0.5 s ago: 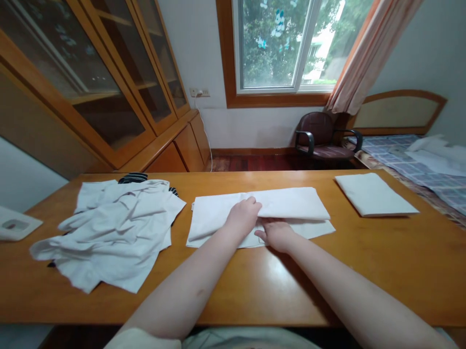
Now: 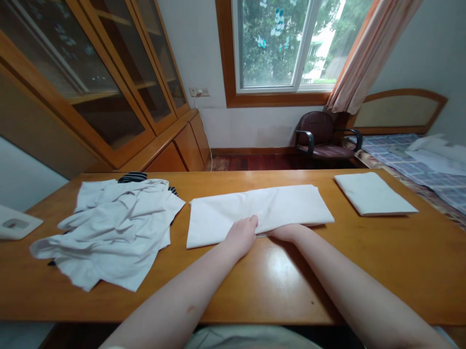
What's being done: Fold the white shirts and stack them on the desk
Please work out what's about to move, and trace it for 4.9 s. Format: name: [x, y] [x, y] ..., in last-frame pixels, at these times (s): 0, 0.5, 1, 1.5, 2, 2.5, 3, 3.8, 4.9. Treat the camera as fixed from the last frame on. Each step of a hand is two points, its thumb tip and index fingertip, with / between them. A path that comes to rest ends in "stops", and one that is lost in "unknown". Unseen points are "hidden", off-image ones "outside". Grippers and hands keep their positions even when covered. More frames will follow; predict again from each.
white collared shirt: [261, 210] [259, 210] [259, 213] [258, 217] [258, 219] [266, 225] [266, 223] [264, 208] [265, 210]
left hand: [250, 232]/[256, 228] [251, 236]/[257, 231] [250, 239]/[258, 236] [250, 244]/[260, 242] [253, 223]/[244, 201] [264, 238]/[259, 209] [247, 213]/[241, 200] [232, 197]/[227, 186] [226, 219]/[219, 205]
right hand: [260, 229]/[253, 213] [322, 193]/[313, 197] [320, 208]/[319, 213] [323, 204]/[323, 210] [310, 208]/[324, 197] [262, 233]/[259, 209] [275, 209]/[280, 196] [292, 191]/[292, 183] [297, 214]/[306, 199]

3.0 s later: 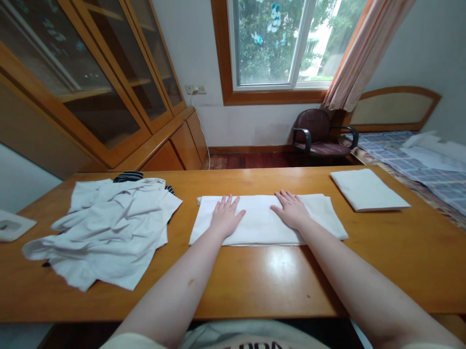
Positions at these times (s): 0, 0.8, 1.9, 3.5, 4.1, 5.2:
white collared shirt: [262, 220] [260, 205] [261, 207] [259, 204] [264, 201] [253, 201]
left hand: [244, 211]/[238, 198] [229, 195]/[223, 185] [222, 217]/[215, 203] [203, 207]/[202, 205] [231, 212]/[231, 205] [237, 223]/[236, 222]
right hand: [271, 206]/[276, 193] [288, 189]/[288, 180] [292, 211]/[301, 196] [251, 217]/[250, 202] [244, 249]/[240, 209] [270, 206]/[267, 201]

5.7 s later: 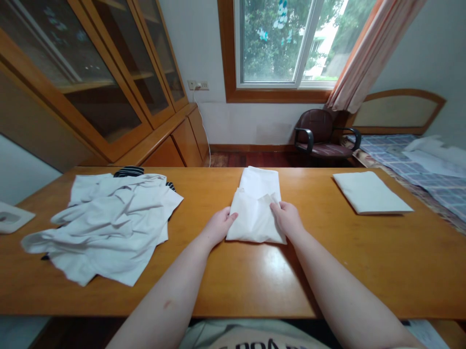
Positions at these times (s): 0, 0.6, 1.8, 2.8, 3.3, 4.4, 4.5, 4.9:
white collared shirt: [256, 208] [257, 211] [257, 209] [260, 208] [258, 209] [260, 198] stops
left hand: [237, 213]/[237, 215] [236, 216]/[234, 217] [251, 214]/[252, 201] [265, 244]/[261, 209] [254, 220]/[254, 204] [241, 208]/[244, 200] [240, 204]/[244, 201] [239, 200]/[239, 199]
right hand: [272, 205]/[274, 214] [273, 203]/[274, 212] [261, 216]/[255, 206] [266, 212]/[266, 197] [270, 246]/[263, 204] [281, 210]/[273, 203] [281, 217]/[272, 204] [275, 206]/[272, 207]

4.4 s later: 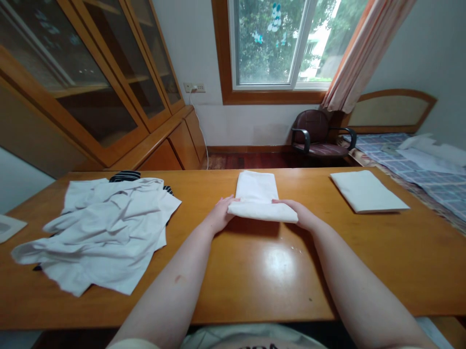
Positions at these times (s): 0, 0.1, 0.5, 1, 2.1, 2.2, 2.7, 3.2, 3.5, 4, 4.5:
white collared shirt: [259, 200] [259, 200] [259, 196] [257, 197] [262, 213] [261, 214] [258, 219] [259, 221] [259, 222] [257, 220] [246, 214]
left hand: [240, 210]/[243, 203] [239, 206]/[243, 203] [237, 202]/[238, 201] [238, 204]/[236, 205] [239, 208]/[238, 196] [239, 204]/[238, 198] [238, 208]/[237, 202] [246, 211]/[247, 198] [263, 224]/[258, 204] [261, 223]/[244, 199] [239, 208]/[241, 200]
right hand: [280, 212]/[272, 204] [280, 218]/[271, 205] [274, 207]/[271, 209] [274, 203]/[275, 204] [279, 200]/[282, 191] [276, 202]/[281, 193] [271, 205]/[277, 194] [271, 208]/[269, 196] [261, 216]/[257, 202] [266, 211]/[268, 197] [267, 214]/[276, 222]

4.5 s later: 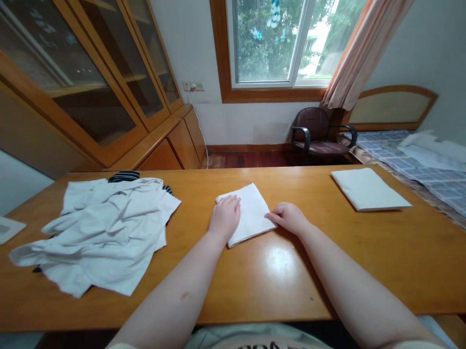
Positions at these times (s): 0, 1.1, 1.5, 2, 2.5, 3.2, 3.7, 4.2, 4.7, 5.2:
white collared shirt: [247, 213] [254, 219] stops
left hand: [239, 207]/[241, 199] [250, 214]/[243, 198] [251, 214]/[245, 198] [255, 215]/[249, 200] [268, 228]/[255, 203] [268, 229]/[256, 203] [249, 212]/[249, 198] [249, 212]/[248, 197] [242, 205]/[237, 196] [240, 201]/[233, 191]
right hand: [267, 213]/[277, 221] [260, 216]/[260, 198] [259, 217]/[261, 199] [271, 206]/[262, 199] [265, 209]/[259, 196] [261, 203]/[259, 198] [259, 204]/[264, 192] [258, 204]/[260, 191] [256, 205]/[256, 193] [262, 200]/[268, 190]

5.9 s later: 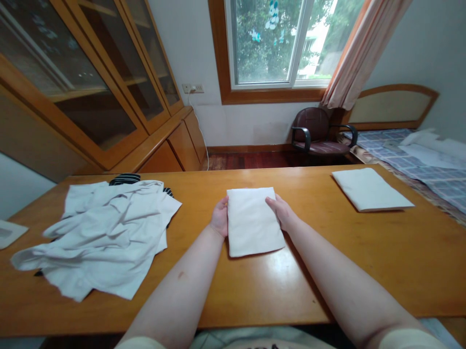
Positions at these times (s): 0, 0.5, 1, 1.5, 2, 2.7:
white collared shirt: [253, 220] [259, 214] [255, 198] [247, 219] [254, 213] [272, 197]
left hand: [230, 195]/[249, 197] [242, 200]/[256, 205] [242, 204]/[248, 198] [224, 192]/[243, 197] [241, 205]/[244, 199] [241, 200]/[244, 194]
right hand: [266, 199]/[262, 192] [272, 194]/[267, 193] [275, 192]/[265, 195] [271, 209]/[260, 206] [279, 191]/[268, 197] [286, 190]/[281, 187]

